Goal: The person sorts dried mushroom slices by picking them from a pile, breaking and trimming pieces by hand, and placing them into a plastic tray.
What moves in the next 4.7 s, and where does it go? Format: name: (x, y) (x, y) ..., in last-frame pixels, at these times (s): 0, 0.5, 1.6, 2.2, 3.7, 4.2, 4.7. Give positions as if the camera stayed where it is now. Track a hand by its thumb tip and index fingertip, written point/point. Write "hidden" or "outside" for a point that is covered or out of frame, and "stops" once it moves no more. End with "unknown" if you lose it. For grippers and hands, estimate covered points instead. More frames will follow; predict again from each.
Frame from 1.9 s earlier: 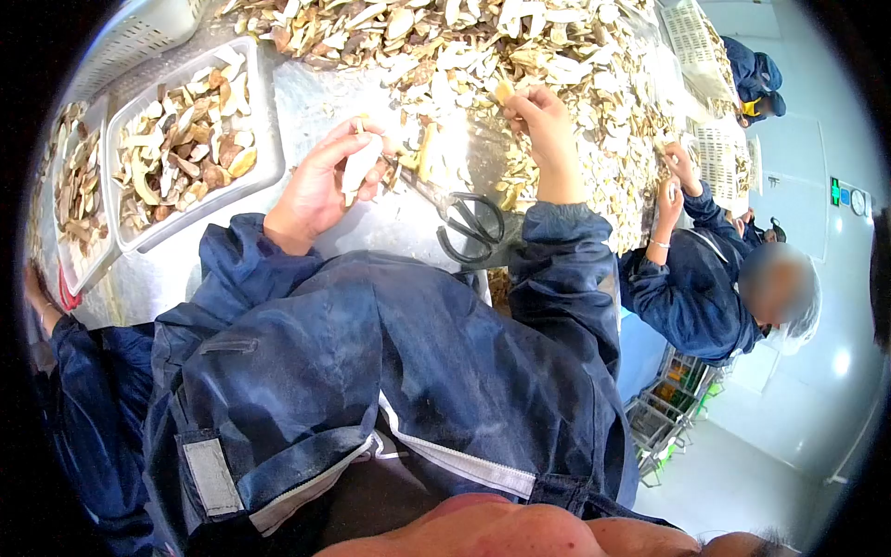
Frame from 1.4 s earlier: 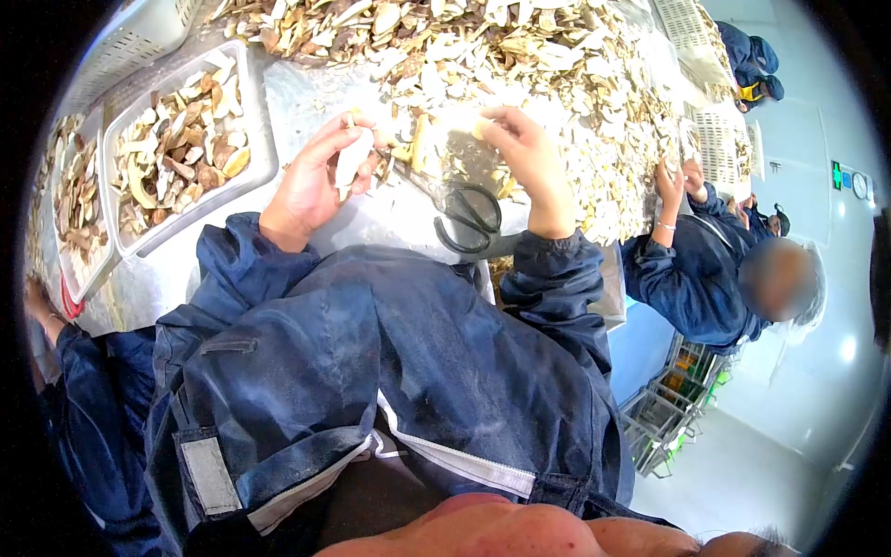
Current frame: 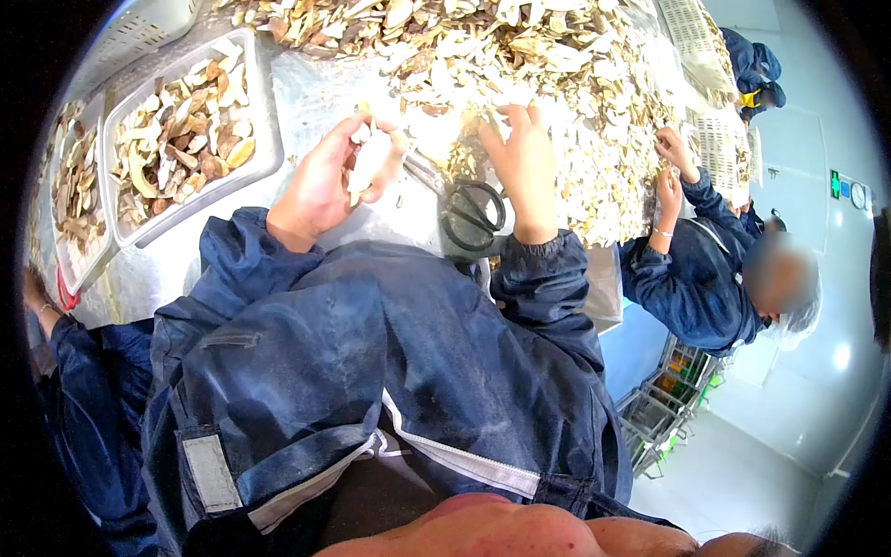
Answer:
handful of pale mushroom slices: (368, 159) (370, 156) (372, 143) (359, 153) (362, 151) (362, 156) (316, 150)
left hand: (357, 116)/(389, 127) (354, 113)/(387, 120) (345, 102)/(390, 107) (351, 114)/(383, 104) (382, 142)/(390, 116) (379, 144)/(388, 120) (337, 130)/(352, 100)
right hand: (488, 126)/(500, 114) (448, 133)/(462, 124) (428, 117)/(426, 126) (443, 100)/(436, 107) (387, 138)/(389, 134) (399, 130)/(393, 138) (444, 136)/(439, 131)

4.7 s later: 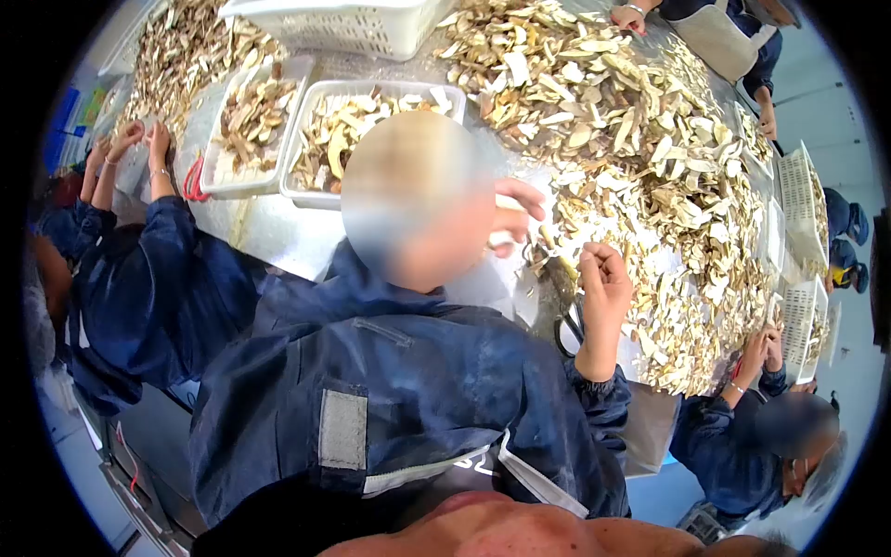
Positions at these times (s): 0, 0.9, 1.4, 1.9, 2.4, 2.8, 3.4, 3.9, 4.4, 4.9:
tan mushroom slice: hidden hidden hidden hidden hidden outside outside (542, 177) (539, 199) (533, 210)
left hand: (525, 217)/(540, 199) (280, 177)/(276, 166) (308, 28)/(306, 14) outside outside outside outside (536, 154)/(543, 170) (531, 213)/(534, 193) (526, 212)/(526, 199)
right hand: (587, 254)/(584, 248) (575, 263)/(573, 255) (493, 282)/(491, 272) (498, 271)/(497, 263) (498, 268)/(499, 261) (499, 267)/(499, 258) (500, 267)/(500, 260) (546, 195)/(557, 173) (543, 216)/(548, 203) (546, 217)/(545, 209)

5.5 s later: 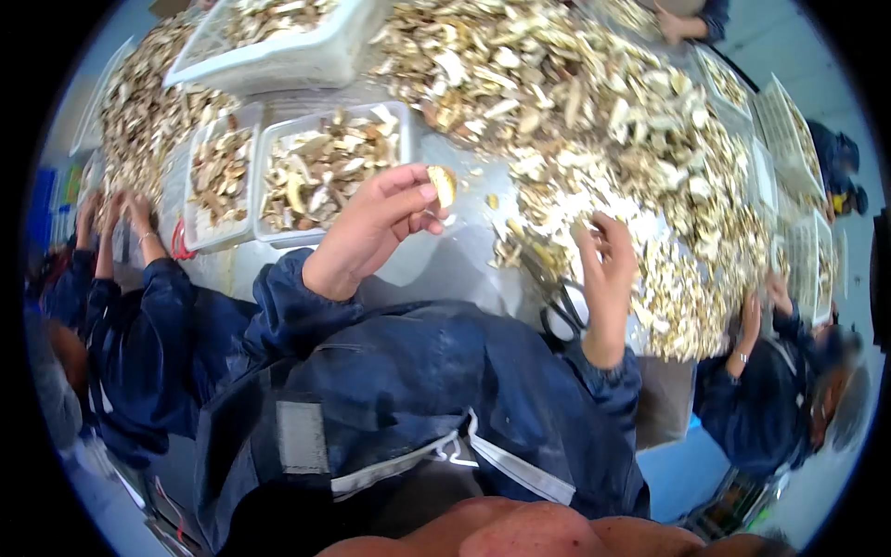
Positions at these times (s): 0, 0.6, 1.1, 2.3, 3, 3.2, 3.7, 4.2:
long tan mushroom slice: hidden hidden hidden hidden (289, 8) (283, 1) (436, 145) (465, 179)
left hand: (429, 187)/(448, 177) (226, 150)/(230, 136) (266, 252)/(254, 237) outside (287, 14)/(284, 4) (282, 8)/(281, 5) (423, 148)/(421, 152) (455, 185)/(451, 187)
right hand: (584, 232)/(594, 218) (562, 253)/(560, 246) (490, 254)/(488, 248) (473, 267)/(470, 261) (473, 269)/(470, 263) (476, 267)/(474, 264) (464, 162)/(467, 147) (469, 183)/(469, 185)

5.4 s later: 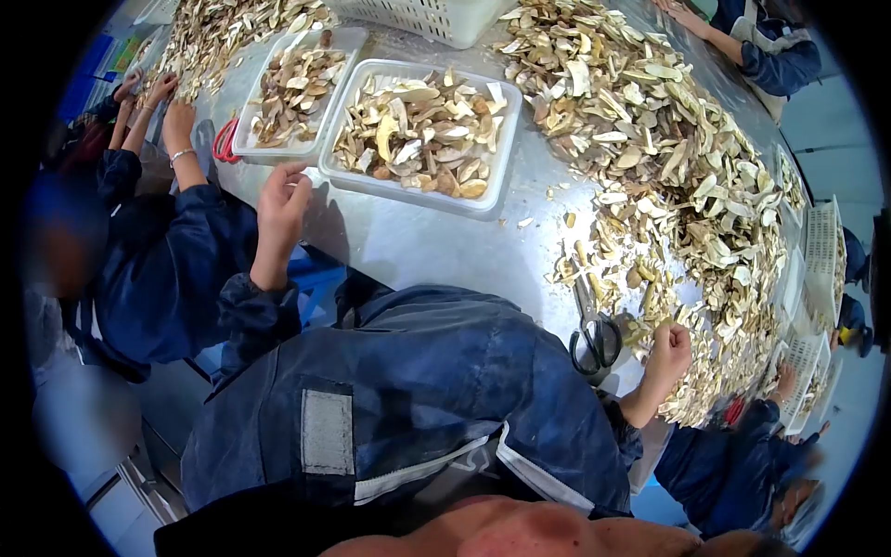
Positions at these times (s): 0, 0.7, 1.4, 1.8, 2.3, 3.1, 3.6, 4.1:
white plastic tray: (422, 135) (425, 134) (422, 152) (347, 20) outside outside (356, 6) (417, 147)
left hand: (306, 178)/(307, 166) (338, 164)/(340, 163) (299, 179)/(313, 163) (186, 102)/(194, 108) unknown
right hand: (666, 322)/(662, 327) (657, 321)/(656, 324) (651, 316)/(650, 317) (648, 316)/(647, 317) (650, 319)/(648, 320) (641, 306)/(641, 306) (636, 316)/(638, 315) (676, 337)/(676, 337)

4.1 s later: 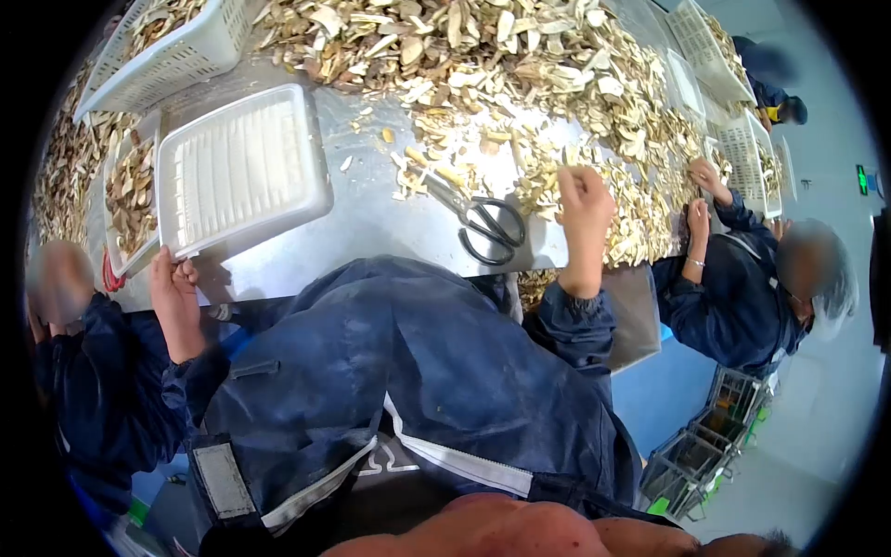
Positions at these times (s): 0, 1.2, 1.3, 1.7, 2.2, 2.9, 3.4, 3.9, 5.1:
handful of white mushroom pieces: hidden hidden hidden hidden hidden hidden (437, 137) (385, 144) (373, 173)
left hand: (163, 252)/(170, 252) (395, 153)/(404, 150) (394, 154)/(403, 151) (390, 152)/(400, 147) (387, 149)/(397, 144) (390, 149)/(399, 146) (393, 145)/(403, 142) (371, 138)/(387, 137) (381, 146)/(398, 138)
right hand: (562, 170)/(564, 173) (529, 171)/(531, 169) (514, 161)/(520, 160) (490, 156)/(494, 152) (487, 148)/(497, 135) (439, 146)/(453, 129) (448, 144)/(451, 151) (439, 152)/(447, 146) (461, 125)/(469, 125)

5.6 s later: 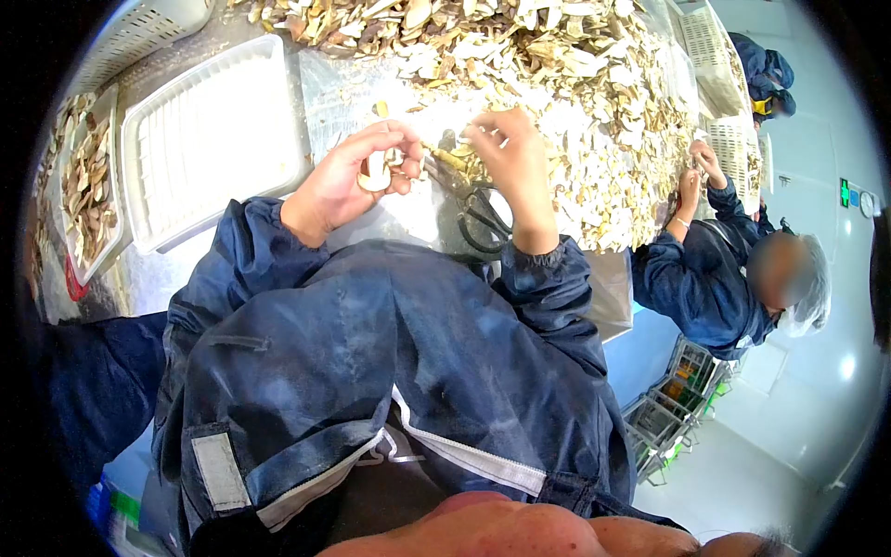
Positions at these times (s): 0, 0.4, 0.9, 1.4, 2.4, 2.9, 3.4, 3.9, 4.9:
handful of white mushroom pieces: (377, 168) (374, 163) (372, 161) (375, 165) (378, 150) (373, 156) (375, 150) (380, 159) (377, 158)
yellow mushroom piece: hidden hidden (456, 89) (416, 133) (419, 136) (395, 137) (401, 131) hidden hidden
left hand: (394, 131)/(415, 138) (384, 125)/(389, 137) (389, 123)/(395, 134) (395, 125)/(406, 130) (403, 132)/(411, 138) (381, 120)/(403, 119) (381, 120)/(416, 109) (395, 146)/(419, 116) (386, 122)/(406, 128)
right hand: (474, 135)/(479, 122) (496, 109)/(505, 101) (460, 100)/(463, 85) (426, 140)/(414, 120) (429, 137)/(421, 132) (460, 106)/(465, 99) (466, 123)/(470, 124) (469, 126)/(475, 122) (439, 85)/(455, 89)

